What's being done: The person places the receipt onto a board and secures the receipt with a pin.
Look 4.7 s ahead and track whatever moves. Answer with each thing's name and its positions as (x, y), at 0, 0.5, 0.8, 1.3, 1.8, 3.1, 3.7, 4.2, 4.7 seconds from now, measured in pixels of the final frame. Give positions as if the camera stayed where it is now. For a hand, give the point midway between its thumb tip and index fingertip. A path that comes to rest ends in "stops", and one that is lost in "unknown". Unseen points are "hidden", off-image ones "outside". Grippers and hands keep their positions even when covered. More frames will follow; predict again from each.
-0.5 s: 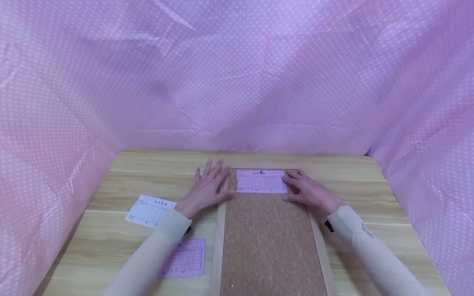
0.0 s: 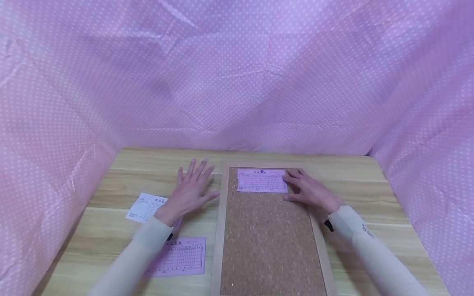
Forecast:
white paper receipt: (148, 209) (148, 209) (148, 209) (148, 209) (148, 209) (160, 215) (157, 215) (160, 211) (165, 203)
left hand: (213, 180) (197, 182) (186, 184) (166, 189) (149, 198) (141, 208) (137, 203) (138, 200) (144, 195)

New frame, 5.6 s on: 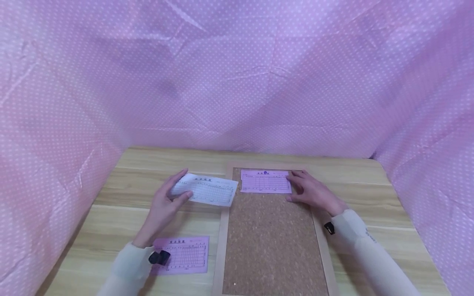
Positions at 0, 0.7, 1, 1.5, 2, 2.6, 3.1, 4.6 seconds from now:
white paper receipt: (205, 190) (228, 187) (232, 187) (241, 185) (246, 184) (253, 186) (257, 186) (265, 196)
left hand: (186, 183) (208, 180) (213, 180) (222, 180) (228, 180) (234, 181) (239, 181) (240, 191)

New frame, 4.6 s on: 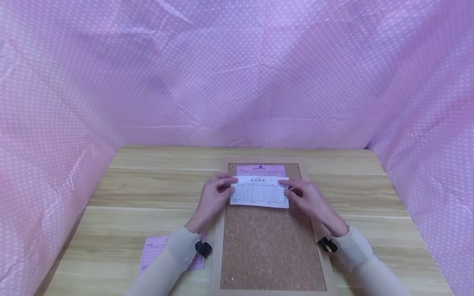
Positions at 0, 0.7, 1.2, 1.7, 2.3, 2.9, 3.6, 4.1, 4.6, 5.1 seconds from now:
white paper receipt: (259, 192) (260, 196) (262, 199) stops
left hand: (234, 187) (236, 190) (239, 196) (239, 200) (238, 203) stops
right hand: (281, 189) (282, 194) (282, 195) (282, 200) (283, 203) (284, 204) (305, 191) (323, 190) (342, 197) (354, 208)

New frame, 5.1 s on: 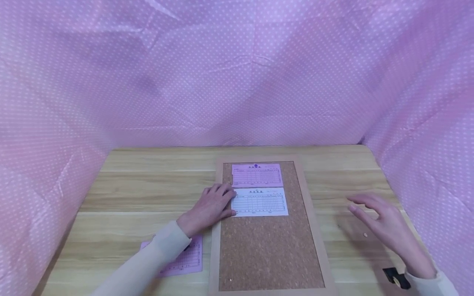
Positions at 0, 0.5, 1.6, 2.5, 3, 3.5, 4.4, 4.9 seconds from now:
small push pin: (365, 235) hidden hidden (363, 232) (359, 218) (348, 210) (327, 196) (318, 191)
right hand: (350, 204) (362, 217) (367, 240) (369, 232) (363, 221) (350, 213) (330, 198) (321, 193)

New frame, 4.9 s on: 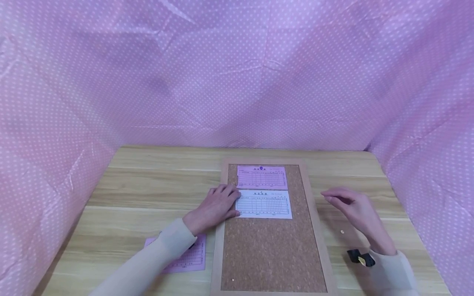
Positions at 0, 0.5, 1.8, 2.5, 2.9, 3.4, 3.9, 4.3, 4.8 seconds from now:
small push pin: (323, 196) (312, 189) (288, 185) (278, 185) (274, 185) (265, 187) (262, 189) stops
right hand: (326, 198) (313, 191) (288, 185) (280, 186) (274, 186) (266, 189) (263, 189) stops

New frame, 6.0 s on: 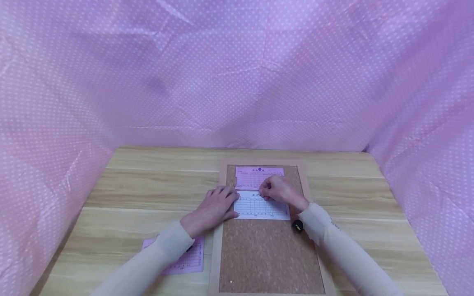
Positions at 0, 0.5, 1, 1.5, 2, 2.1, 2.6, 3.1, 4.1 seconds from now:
left hand: (237, 207) (237, 207) (238, 207) (238, 207) (237, 206) (237, 207) (236, 206) (236, 206) (182, 207)
right hand: (260, 195) (261, 196) (262, 196) (262, 196) (263, 196) (263, 196) (265, 194) (279, 189) (279, 200)

